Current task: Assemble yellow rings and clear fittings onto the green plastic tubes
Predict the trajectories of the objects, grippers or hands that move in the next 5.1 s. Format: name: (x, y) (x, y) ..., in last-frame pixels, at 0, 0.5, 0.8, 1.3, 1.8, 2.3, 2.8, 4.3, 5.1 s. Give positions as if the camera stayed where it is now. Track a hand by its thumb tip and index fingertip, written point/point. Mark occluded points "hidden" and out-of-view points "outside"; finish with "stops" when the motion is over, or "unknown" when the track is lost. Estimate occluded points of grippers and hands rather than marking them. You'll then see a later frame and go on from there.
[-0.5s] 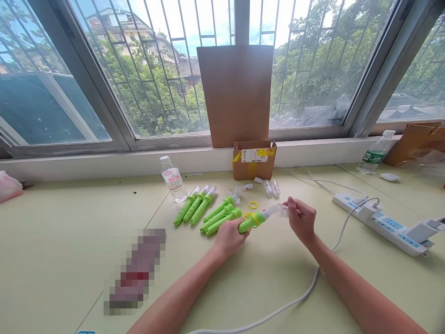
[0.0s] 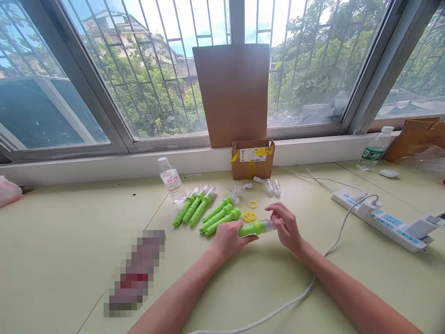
right hand: (273, 217)/(265, 213) (264, 224)/(260, 224) (261, 234)/(257, 225) (259, 236)/(256, 226) (258, 236)/(256, 227) (257, 236)/(253, 226) (256, 238)/(253, 227) (258, 239)/(257, 229) (258, 236)/(255, 225)

